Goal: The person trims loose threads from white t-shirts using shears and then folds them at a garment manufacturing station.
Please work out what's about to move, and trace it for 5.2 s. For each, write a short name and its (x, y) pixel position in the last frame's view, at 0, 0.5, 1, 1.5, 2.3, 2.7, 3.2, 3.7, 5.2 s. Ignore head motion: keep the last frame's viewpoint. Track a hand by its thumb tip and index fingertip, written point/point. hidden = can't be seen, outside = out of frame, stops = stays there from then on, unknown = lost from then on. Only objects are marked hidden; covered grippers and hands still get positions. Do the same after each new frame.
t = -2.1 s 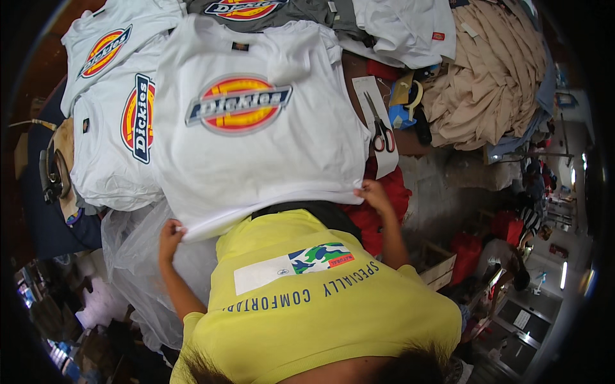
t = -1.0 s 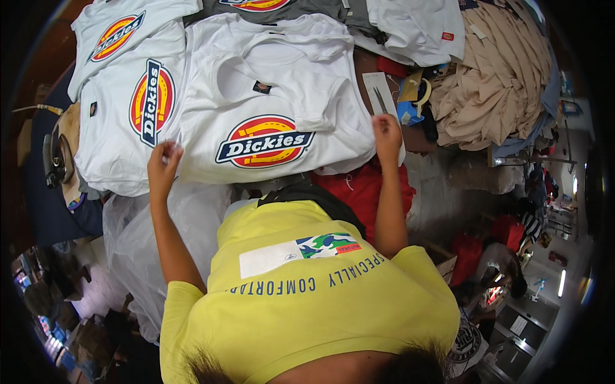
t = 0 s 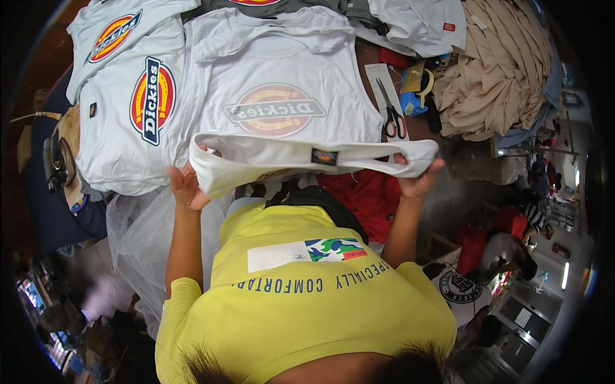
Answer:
white Dickies tank top: (303, 161) (303, 163) (297, 169) (308, 177) (274, 121) (278, 121) (276, 119) (274, 122) (276, 125)
left hand: (168, 162)/(213, 144) (204, 168)/(215, 152) (161, 199)/(173, 166) (220, 216)/(241, 202) (192, 69)/(200, 72) (189, 89)/(182, 90) (210, 78)/(211, 66) (216, 63)/(216, 52) (205, 182)/(200, 171)
right hand: (443, 165)/(417, 145) (430, 152)/(414, 135) (451, 156)/(433, 145) (459, 153)/(438, 134) (340, 49)/(331, 53) (363, 69)/(360, 70) (317, 61)/(325, 55) (323, 54)/(328, 56) (340, 166)/(340, 153)

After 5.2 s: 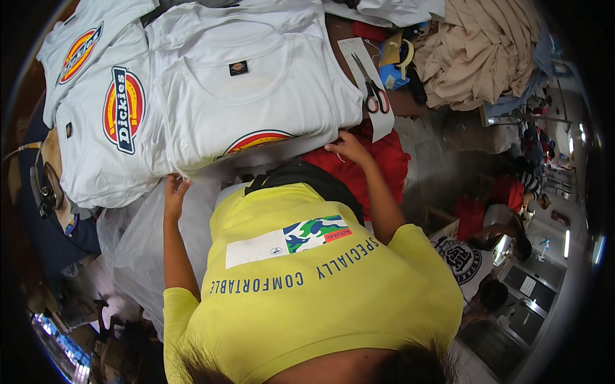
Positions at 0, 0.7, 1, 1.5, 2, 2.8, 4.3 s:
white Dickies tank top: (255, 113) (257, 113) (255, 113) (263, 110) (280, 106) (285, 105) (272, 114)
left hand: (188, 181)/(183, 171) (194, 179)/(187, 171) (185, 182)/(178, 177) (204, 138)/(198, 138) (300, 49)/(296, 54) (300, 27)/(313, 40) (312, 63)/(310, 55)
right hand: (325, 149)/(325, 135) (332, 153)/(332, 140) (367, 135)/(373, 137) (412, 77)/(411, 82) (407, 71)/(404, 72) (397, 85)/(398, 88) (324, 66)/(339, 65)

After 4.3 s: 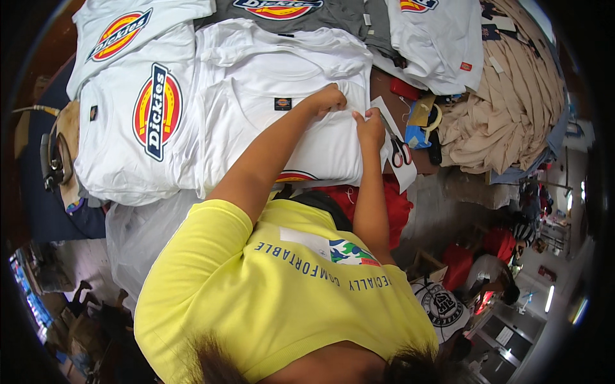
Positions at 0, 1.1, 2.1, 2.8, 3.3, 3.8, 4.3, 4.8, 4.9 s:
white Dickies tank top: (298, 149) (282, 158) (288, 158) (307, 156) (287, 156) (288, 158) (289, 159) (305, 156) (299, 158)
left hand: (344, 107)/(344, 99) (214, 184)/(223, 176) (295, 184)/(297, 172) (311, 89)/(310, 87) (249, 99)/(254, 100) (245, 98)/(252, 97) (263, 87)/(268, 78) (344, 64)/(342, 41) (287, 100)/(281, 82)
right hand: (355, 114)/(369, 115) (351, 158)/(350, 154) (352, 189)/(361, 180) (347, 196)/(354, 187) (338, 204)/(346, 194) (346, 211)/(351, 203) (353, 207)/(355, 201) (401, 156)/(418, 146) (378, 149)/(386, 139)

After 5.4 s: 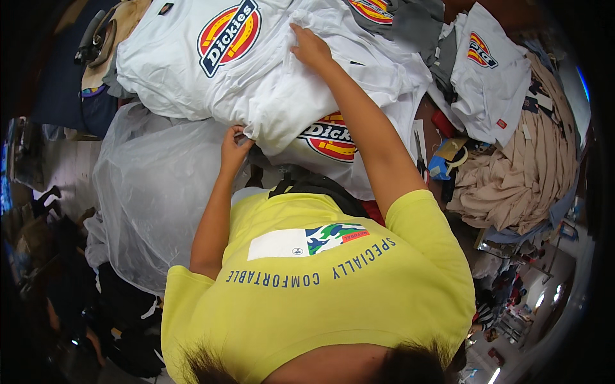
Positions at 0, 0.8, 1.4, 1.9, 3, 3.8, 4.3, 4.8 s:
white Dickies tank top: (322, 125) (338, 126) (341, 125) (333, 128) (457, 130) (551, 184) (534, 264) (501, 100)
left hand: (253, 139)/(245, 131) (284, 174)/(285, 173) (283, 176)/(285, 174) (243, 137)/(242, 130) unknown
right hand: (295, 45)/(294, 32) (381, 86)/(387, 88) (381, 88)/(387, 89) (387, 182)/(397, 167) (535, 167)/(543, 151) (503, 116)/(507, 89) (470, 138)/(505, 137) (470, 71)/(471, 74)

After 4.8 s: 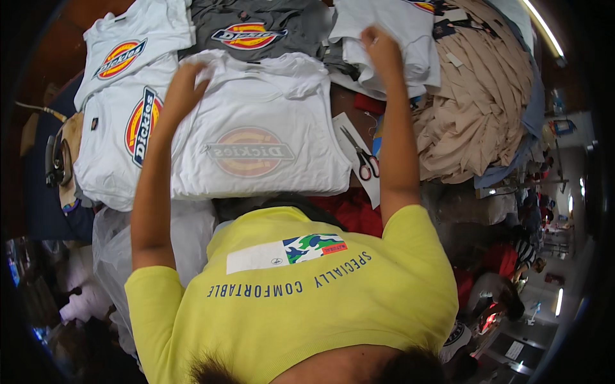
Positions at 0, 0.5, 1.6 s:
white Dickies tank top: (399, 48) (380, 59) (380, 59)
inside-out white Dickies tank top: (258, 134) (249, 139) (212, 140)
left hand: (205, 82)/(206, 69) (178, 163)/(173, 156) (112, 22)/(100, 8)
right hand: (363, 40)/(368, 42) (331, 154)/(339, 141) (364, 24)/(384, 3)

